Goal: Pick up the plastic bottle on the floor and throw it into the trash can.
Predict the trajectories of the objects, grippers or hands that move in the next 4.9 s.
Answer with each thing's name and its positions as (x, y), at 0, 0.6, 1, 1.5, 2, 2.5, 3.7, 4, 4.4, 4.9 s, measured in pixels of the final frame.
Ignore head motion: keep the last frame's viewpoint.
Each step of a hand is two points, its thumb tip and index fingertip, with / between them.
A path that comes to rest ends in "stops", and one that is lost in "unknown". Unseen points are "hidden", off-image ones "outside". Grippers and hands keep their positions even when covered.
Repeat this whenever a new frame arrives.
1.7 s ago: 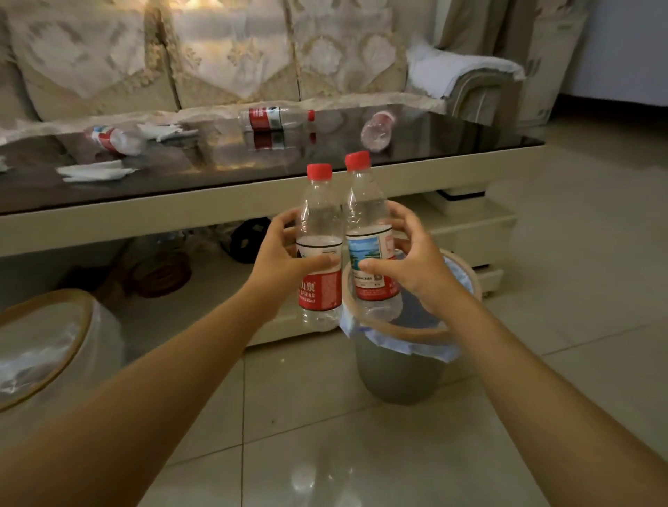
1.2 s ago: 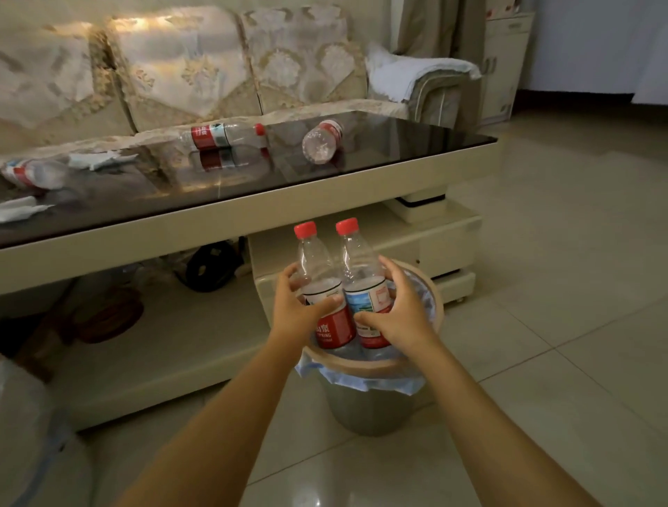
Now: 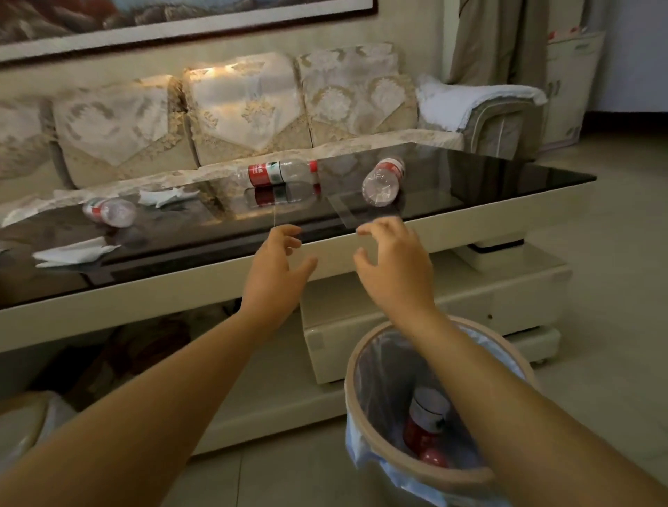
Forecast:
red-capped plastic bottle: (383, 181) (383, 181) (350, 194) (338, 204) (413, 345) (374, 407) stops
red-capped plastic bottle: (276, 172) (276, 172) (276, 172) (276, 172) (276, 172) (276, 172) (276, 172) (276, 171) (266, 191) (208, 204)
left hand: (317, 253)/(299, 225) (316, 203)/(290, 184) (300, 187)/(288, 183) (286, 173)/(311, 167) (296, 191)/(311, 188) (241, 214)/(254, 206) (229, 198)/(216, 188) (225, 194)/(214, 185) (219, 191)/(209, 185) (160, 180)/(145, 166)
right hand: (361, 247)/(359, 227) (356, 178)/(371, 169) (339, 204)/(358, 171) (329, 235)/(355, 197) (392, 385)/(433, 320) (328, 271)/(327, 257) (252, 188)/(260, 160) (246, 176)/(261, 157) (247, 168)/(257, 170) (183, 183)/(209, 188)

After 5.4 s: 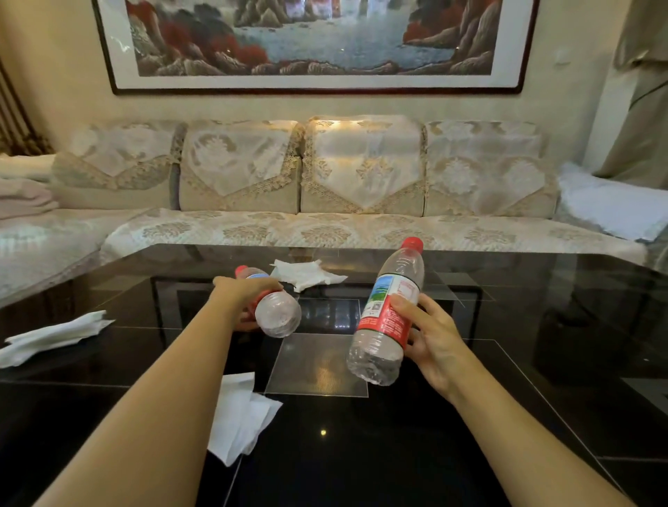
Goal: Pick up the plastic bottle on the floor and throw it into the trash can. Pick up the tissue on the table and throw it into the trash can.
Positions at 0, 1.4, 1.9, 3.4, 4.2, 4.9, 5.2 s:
red-capped plastic bottle: (388, 312) outside outside hidden hidden hidden hidden
red-capped plastic bottle: (267, 301) outside outside hidden hidden hidden hidden
folded white tissue: (240, 416) (240, 416) (240, 416) (240, 416) (251, 314) stops

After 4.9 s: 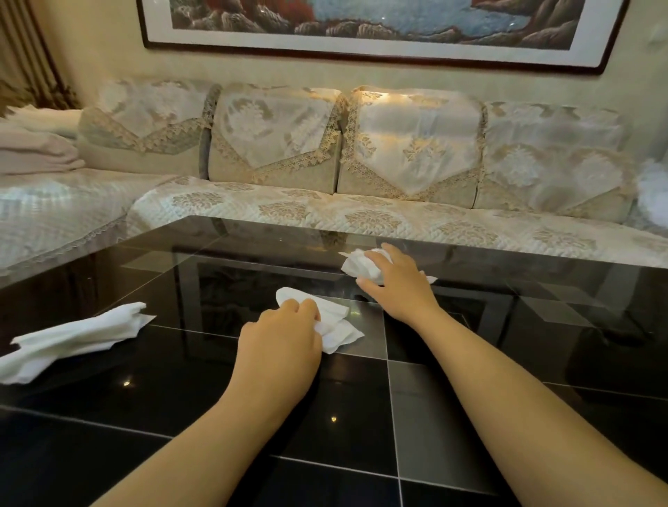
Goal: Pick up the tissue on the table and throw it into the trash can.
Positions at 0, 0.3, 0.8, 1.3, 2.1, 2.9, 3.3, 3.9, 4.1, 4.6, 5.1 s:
folded white tissue: (322, 319) (325, 319) (317, 313) (278, 465) outside outside stops
crumpled white tissues: (374, 267) (387, 267) (362, 308) (359, 422) outside hidden hidden hidden hidden hidden hidden
long crumpled white tissue: (73, 341) (73, 341) (73, 341) (73, 341) (73, 341) (73, 341) (73, 341) outside outside hidden hidden
left hand: (314, 317)/(317, 305) (322, 311)/(322, 281) (321, 323)/(318, 317) outside unknown
right hand: (359, 276)/(365, 252) (344, 280)/(349, 268) (367, 326)/(357, 327) outside unknown

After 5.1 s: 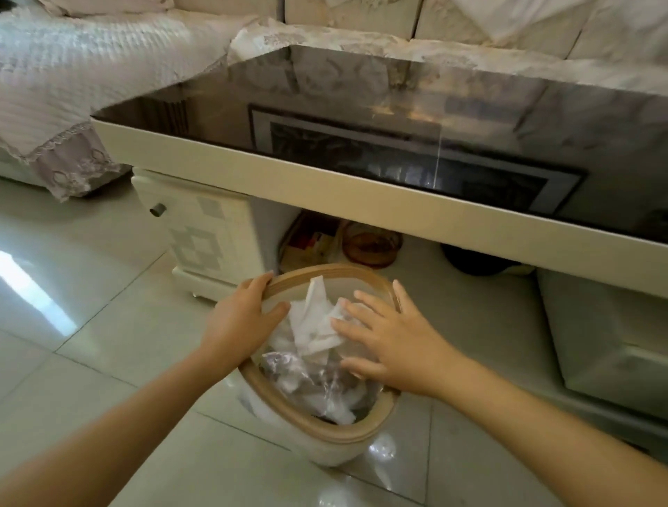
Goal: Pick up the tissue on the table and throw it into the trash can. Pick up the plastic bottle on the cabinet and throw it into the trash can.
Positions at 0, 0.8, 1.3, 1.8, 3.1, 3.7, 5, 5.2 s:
tan-rimmed trash can with clear liner: (318, 361) (537, 436) (537, 478) (537, 478) (537, 478) hidden hidden hidden
left hand: (289, 299)/(273, 265) (534, 399)/(479, 328) (607, 381)/(599, 332) outside unknown
right hand: (342, 359)/(330, 318) (625, 421)/(589, 384) (641, 395)/(620, 380) outside unknown

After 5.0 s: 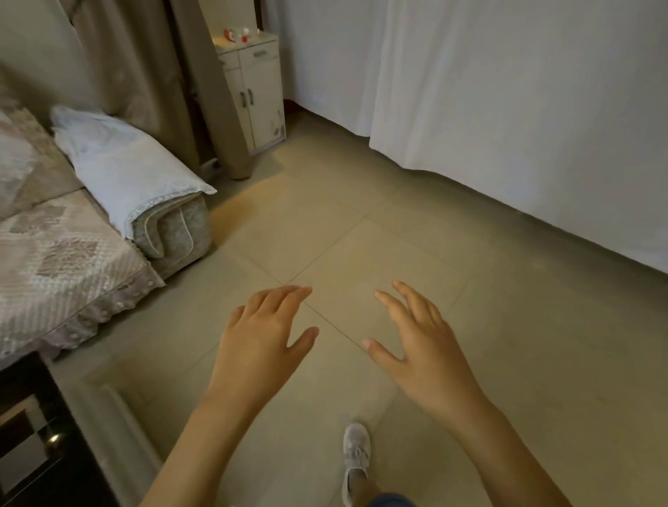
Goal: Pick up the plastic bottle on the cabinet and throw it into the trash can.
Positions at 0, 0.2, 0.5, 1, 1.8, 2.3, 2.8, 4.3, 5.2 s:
red-capped plastic bottle: (236, 36) (236, 36) (236, 36) (236, 36) (236, 36) (236, 36) (236, 36) (227, 28) (240, 20)
white-capped bottle with green leaf label: (254, 33) (254, 33) (254, 33) (254, 33) (254, 33) (254, 33) (254, 33) (240, 34) (248, 31)
left hand: (315, 330)/(307, 291) (336, 244)/(325, 223) (331, 183)/(321, 168) (321, 97)/(315, 87) (281, 48)/(273, 44) (256, 25)/(252, 20) (249, 23)/(244, 20) (230, 22)/(223, 32) (238, 11)/(233, 24)
right hand: (365, 338)/(376, 285) (380, 248)/(383, 214) (368, 182)/(369, 155) (356, 89)/(357, 80) (305, 49)/(302, 45) (276, 24)/(276, 26) (268, 17)/(268, 21) (243, 29)/(237, 24) (247, 24)/(238, 22)

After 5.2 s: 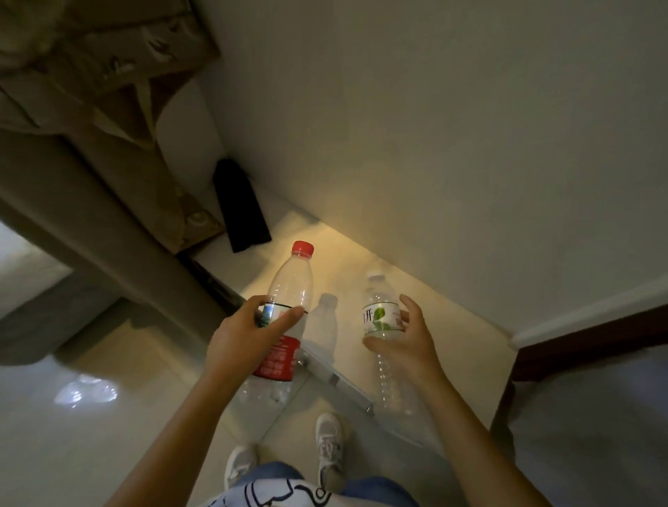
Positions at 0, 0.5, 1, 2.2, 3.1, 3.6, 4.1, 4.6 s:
red-capped plastic bottle: (281, 324) (97, 393) outside hidden hidden hidden hidden hidden
white-capped bottle with green leaf label: (384, 337) (225, 354) outside hidden hidden hidden hidden hidden
left hand: (300, 311)/(274, 300) (88, 386)/(80, 355) unknown
right hand: (363, 339)/(399, 290) (199, 367)/(230, 279) outside unknown

